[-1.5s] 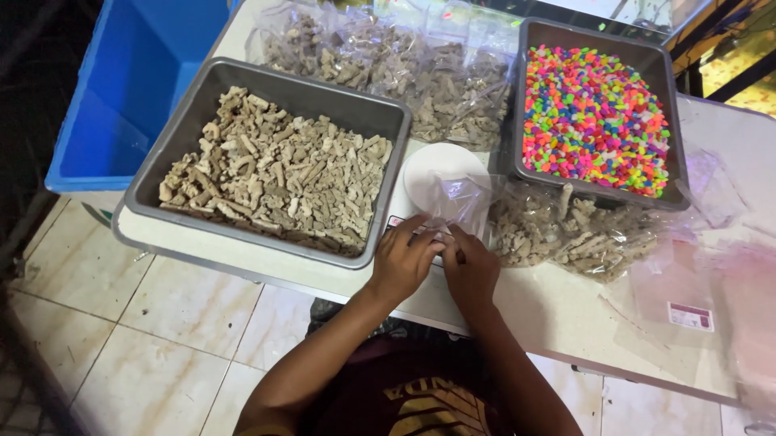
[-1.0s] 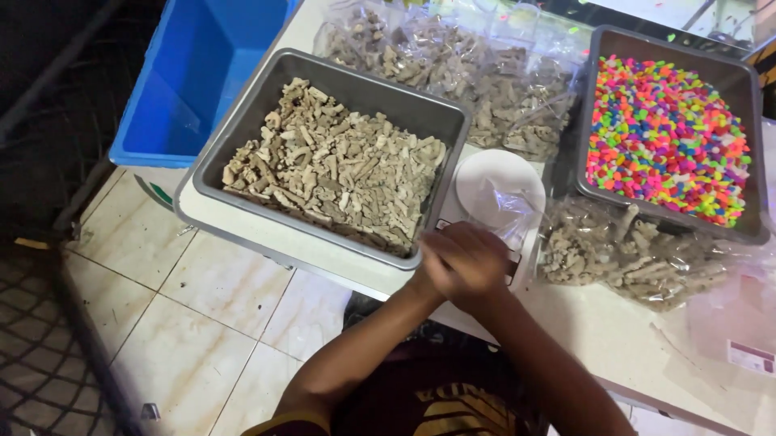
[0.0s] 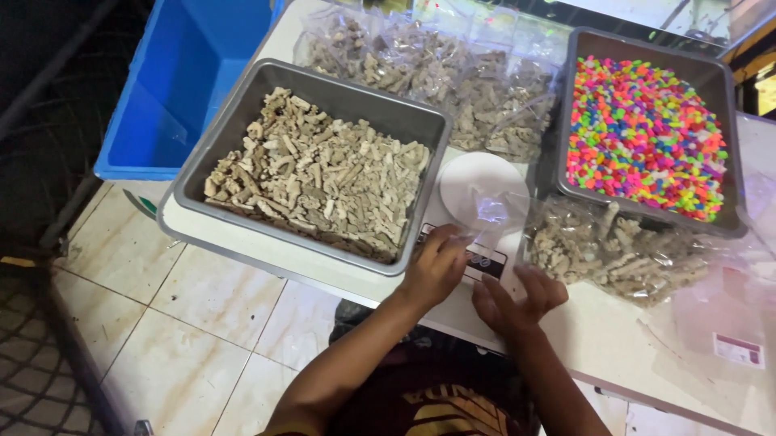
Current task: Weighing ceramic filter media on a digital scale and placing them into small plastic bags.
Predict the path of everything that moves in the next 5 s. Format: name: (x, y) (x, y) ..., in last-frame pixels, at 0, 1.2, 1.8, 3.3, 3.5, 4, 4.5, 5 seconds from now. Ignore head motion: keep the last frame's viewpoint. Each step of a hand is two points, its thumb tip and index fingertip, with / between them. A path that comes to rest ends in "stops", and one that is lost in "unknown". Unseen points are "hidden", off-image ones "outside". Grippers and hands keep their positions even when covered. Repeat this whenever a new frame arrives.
small clear plastic bag: (491, 216) (484, 209) (490, 202) (497, 195) stops
left hand: (474, 248)/(472, 238) (463, 239)/(476, 235) (473, 226)/(477, 219) (342, 250)/(343, 217) (341, 242)/(341, 225) (328, 228)/(327, 219) (370, 221)/(395, 211) (473, 239)/(490, 227)
right hand: (473, 284)/(485, 282) (493, 243)/(499, 242) (502, 225)/(506, 213) (503, 234)/(500, 220) (502, 234)/(499, 220) (506, 235)/(501, 222) (500, 237)/(498, 225) (507, 241)/(502, 220)

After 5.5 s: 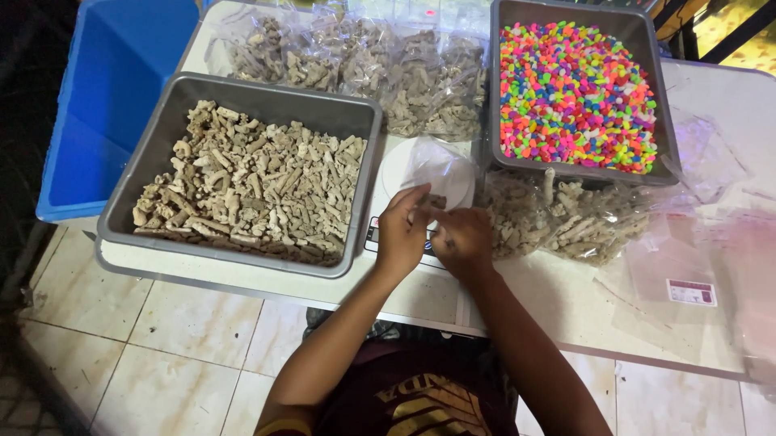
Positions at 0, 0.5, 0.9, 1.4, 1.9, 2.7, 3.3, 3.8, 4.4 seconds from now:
small clear plastic bag: (440, 177) (440, 173) (442, 174) (437, 175) (435, 175) (436, 169) (439, 169) (447, 177) (462, 188)
short brown ceramic media piece: (434, 201) (432, 188) (424, 179) hidden hidden (426, 182) (425, 194) (433, 197) (445, 201)
left hand: (423, 209)/(430, 188) (433, 199)/(427, 174) (428, 186)/(418, 162) (424, 190)/(428, 163) (412, 179)/(417, 179) (410, 178)/(415, 169) (436, 198)/(422, 171) (422, 194)/(417, 176) (434, 199)/(443, 181)
right hand: (441, 228)/(429, 214) (444, 227)/(430, 211) (442, 227)/(430, 211) (441, 226)/(435, 208) (438, 220)/(432, 206) (437, 215)/(432, 193) (440, 209)/(438, 189) (447, 206)/(446, 203) (476, 204)/(467, 199)

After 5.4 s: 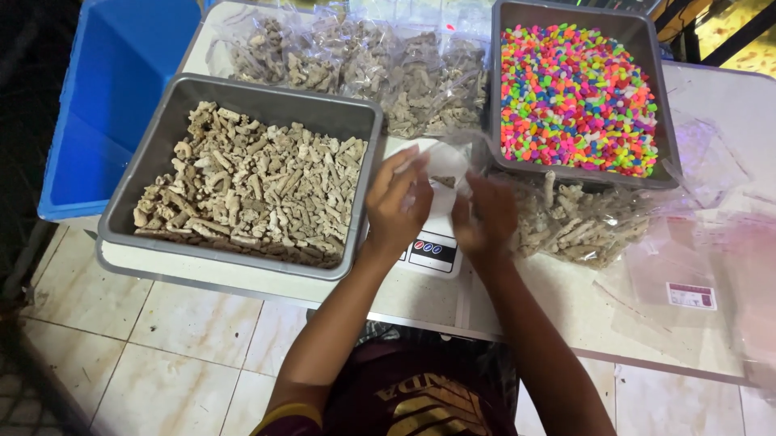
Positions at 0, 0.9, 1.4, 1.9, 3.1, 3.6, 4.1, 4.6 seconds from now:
left hand: (423, 175)/(427, 161) (424, 270)/(425, 261) (298, 242)/(291, 206) (298, 240)/(286, 218) (281, 230)/(276, 216) (277, 229)/(278, 211) (281, 232)/(279, 204) (284, 223)/(278, 196)
right hand: (467, 193)/(463, 177) (432, 217)/(484, 198) (445, 213)/(469, 194) (444, 212)/(459, 195) (443, 211)/(446, 200) (443, 211)/(444, 204) stops

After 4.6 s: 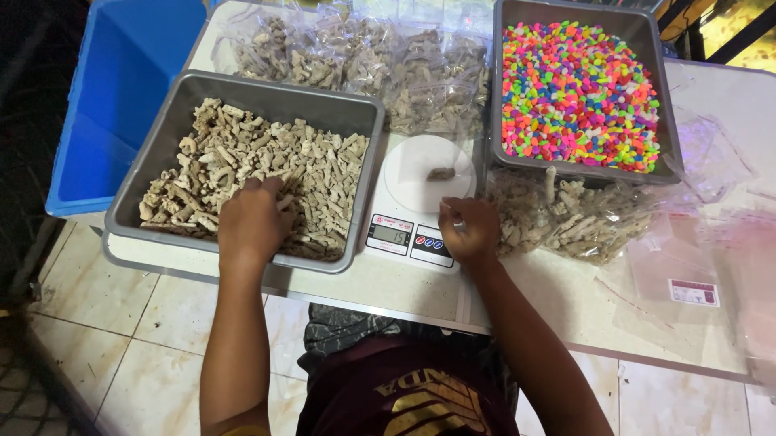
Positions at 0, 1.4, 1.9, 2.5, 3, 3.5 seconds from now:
small clear plastic bag: (445, 142) (445, 142) (445, 142) (445, 142) (441, 143) (432, 160)
pale ceramic media stick: hidden hidden (441, 211) (449, 151) (455, 100) (462, 140)
left hand: (285, 218)/(279, 190) (418, 221)/(425, 197) (432, 225)/(441, 205) (437, 216)/(435, 202) (432, 220)/(430, 208) (431, 214)/(430, 206)
right hand: (440, 206)/(443, 202) (440, 206)/(443, 202) (450, 213)/(451, 199) (469, 177)/(477, 181) (447, 106)/(456, 96) (441, 131)/(455, 138)

